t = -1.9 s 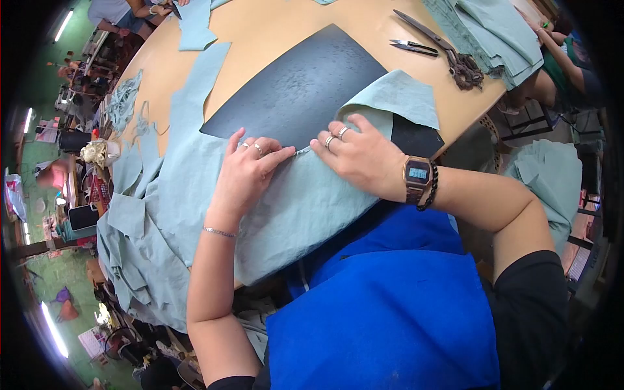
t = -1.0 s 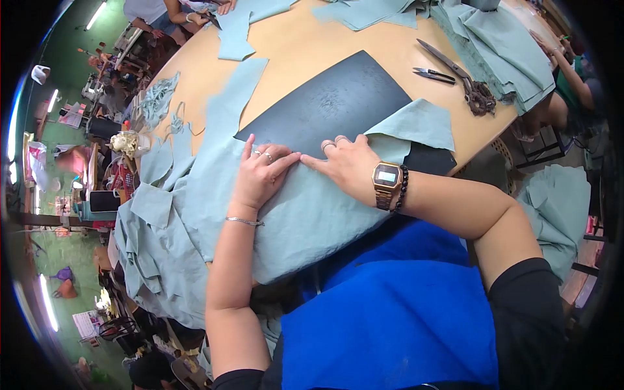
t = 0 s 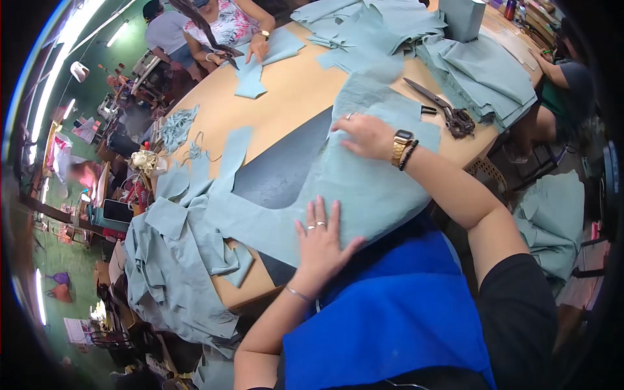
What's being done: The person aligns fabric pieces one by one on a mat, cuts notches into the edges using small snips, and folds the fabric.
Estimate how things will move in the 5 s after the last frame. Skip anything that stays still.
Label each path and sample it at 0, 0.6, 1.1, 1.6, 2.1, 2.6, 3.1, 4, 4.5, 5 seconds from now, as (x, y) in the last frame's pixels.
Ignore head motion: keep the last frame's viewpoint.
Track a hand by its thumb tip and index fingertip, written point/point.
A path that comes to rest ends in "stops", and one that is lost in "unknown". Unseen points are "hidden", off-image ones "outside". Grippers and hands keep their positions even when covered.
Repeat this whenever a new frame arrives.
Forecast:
light teal fabric panel: (351, 185) (370, 189) (373, 194) (365, 207) (364, 197) (362, 192) (359, 195) (346, 196) (288, 243) outside
left hand: (360, 239)/(334, 202) (326, 183)/(326, 173) (326, 184)/(326, 176) (316, 206)/(317, 198) (311, 212)/(312, 205) (297, 220)/(293, 216) (287, 224)/(291, 220) (284, 244)/(260, 232) (208, 276)/(217, 268) unknown
right hand: (345, 143)/(336, 130) (347, 152)/(338, 144) (352, 192)/(335, 157) (340, 198)/(330, 172) (336, 224)/(320, 191) (330, 241)/(314, 207) (326, 247)/(307, 210) (318, 235)/(312, 216) outside (304, 221)/(307, 223)

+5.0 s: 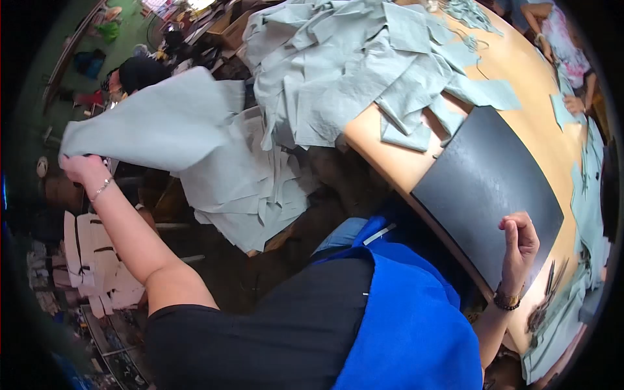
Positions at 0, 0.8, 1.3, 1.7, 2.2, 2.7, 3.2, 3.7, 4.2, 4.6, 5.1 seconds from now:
light teal fabric panel: (161, 122) (231, 162) stops
light teal fabric panel: hidden hidden hidden hidden hidden hidden (390, 67) (382, 48) outside (499, 129) (510, 171)
light teal fabric piece with long strip: (483, 93) (483, 93) (485, 85) (492, 105) stops
left hand: (63, 146)/(70, 131) (292, 57)/(286, 47) (483, 84)/(481, 79) (460, 100)/(452, 74) (415, 44)/(386, 29) (523, 135)/(532, 136) (391, 68)/(378, 53) outside outside (535, 223)/(534, 217) (481, 148)/(482, 136)
right hand: (506, 222)/(504, 224) (521, 231)/(521, 233) (522, 231)/(522, 233) (521, 232)/(521, 232) (521, 231)/(521, 232) (521, 230)/(523, 226) (510, 225)/(513, 223) (511, 225)/(513, 224) (511, 225)/(513, 224) (542, 218)/(525, 203) (528, 230)/(526, 219)

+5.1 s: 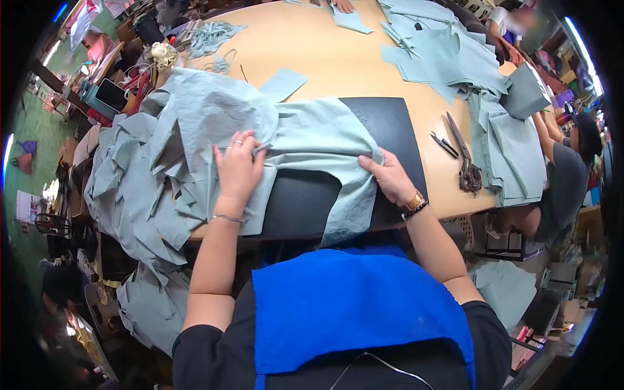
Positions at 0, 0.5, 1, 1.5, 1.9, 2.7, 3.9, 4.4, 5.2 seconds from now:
light teal fabric panel: (297, 141) (320, 149) (332, 143) (331, 142) (332, 136) (331, 123) (329, 122) (330, 124) (321, 110)
light teal fabric panel: (200, 117) (161, 123) (175, 137) stops
small black thread snips: (445, 145) (445, 145) (445, 145) (443, 141) (367, 149) (325, 181) (323, 182) (319, 181) (386, 161)
left hand: (262, 153)/(255, 144) (112, 143)/(106, 140) (265, 205)/(270, 199) (251, 189)/(237, 178) (265, 188)/(262, 175) (267, 172)/(262, 156) (265, 173)/(259, 156) (266, 173)/(261, 156) (330, 149)/(331, 139)
right hand: (360, 158)/(353, 150) (410, 156)/(405, 148) (416, 159)/(418, 143) (445, 146)/(445, 138) (358, 152)/(368, 136) (319, 168)/(305, 180) (318, 170)/(307, 184) (313, 167)/(302, 183) (377, 126)/(363, 129)

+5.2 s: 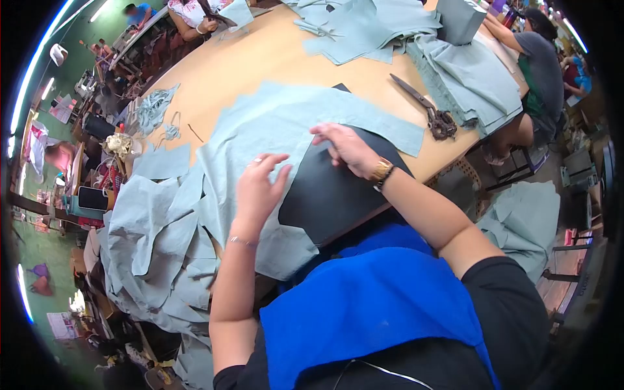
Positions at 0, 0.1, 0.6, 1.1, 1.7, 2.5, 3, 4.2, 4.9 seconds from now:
light teal fabric panel: (263, 136) (257, 135) (257, 133) (255, 133) (253, 135) (244, 154) (251, 169) (267, 190) (271, 212)
small black thread snips: (346, 151) (352, 146) (335, 137) (334, 139) (333, 139) (398, 82) (404, 99) stops
left hand: (287, 167)/(284, 158) (300, 155)/(296, 148) (293, 146)/(292, 146) (293, 146)/(291, 145) (292, 145)/(290, 144) (278, 160)/(255, 135) (276, 197)/(246, 164) (322, 191)/(313, 177) (291, 183)/(303, 182)
right hand: (321, 124)/(312, 133) (345, 125)/(333, 136) (328, 124)/(317, 134) (328, 127)/(318, 137) (327, 126)/(318, 137) (378, 96)/(384, 86) (335, 160)/(329, 139) (331, 176)/(322, 169) (342, 180)/(332, 174)

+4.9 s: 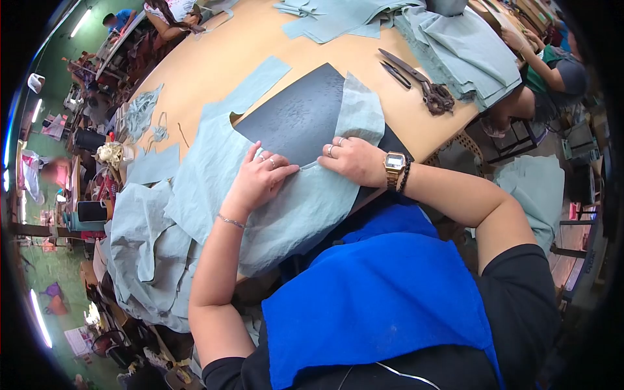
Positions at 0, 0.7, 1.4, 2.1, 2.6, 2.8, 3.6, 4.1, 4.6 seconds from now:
light teal fabric panel: (263, 205) (261, 208) (264, 209) (329, 172) (335, 173) (336, 169) (327, 177) (323, 184) (321, 191)
left hand: (282, 173)/(294, 170) (263, 168)/(273, 165) (263, 165)/(269, 155) (309, 201)/(289, 163) (299, 139)/(297, 128) (296, 146)/(297, 139) (289, 160)/(289, 152) (281, 175)/(283, 166) (269, 191)/(269, 184)
right hand: (334, 165)/(324, 159) (313, 178)/(298, 165) (315, 176)/(304, 169) (331, 122)/(329, 111) (326, 119)/(314, 107) (325, 121)/(314, 111) (311, 161)/(299, 134) (313, 162)/(304, 123) (297, 193)/(281, 167)

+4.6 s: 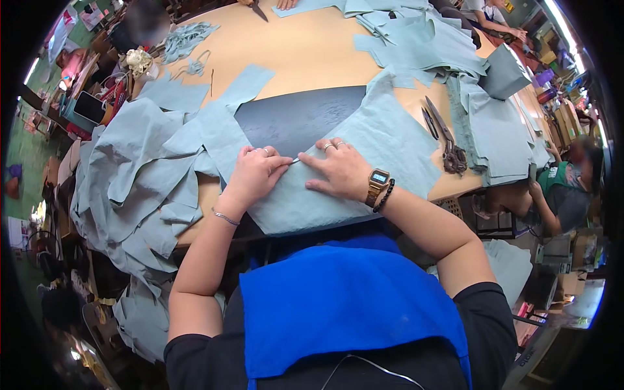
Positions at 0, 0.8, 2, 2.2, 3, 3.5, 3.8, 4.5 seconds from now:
light teal fabric panel: (331, 190) (325, 184) (315, 186) (318, 186) (105, 339) (147, 324) stops
light teal fabric panel: (132, 151) (132, 151) (132, 151) (132, 151) (132, 151) (132, 151) (143, 142) (281, 144)
left hand: (285, 168)/(287, 163) (257, 171)/(265, 169) (245, 178)/(238, 164) (256, 211)/(241, 203) unknown
right hand: (310, 183)/(306, 153) (295, 205)/(284, 165) (306, 198)/(302, 158) (316, 197)/(316, 159) (330, 163)/(325, 147) (328, 166)/(326, 148) (328, 166)/(328, 149) (429, 122)/(413, 117)

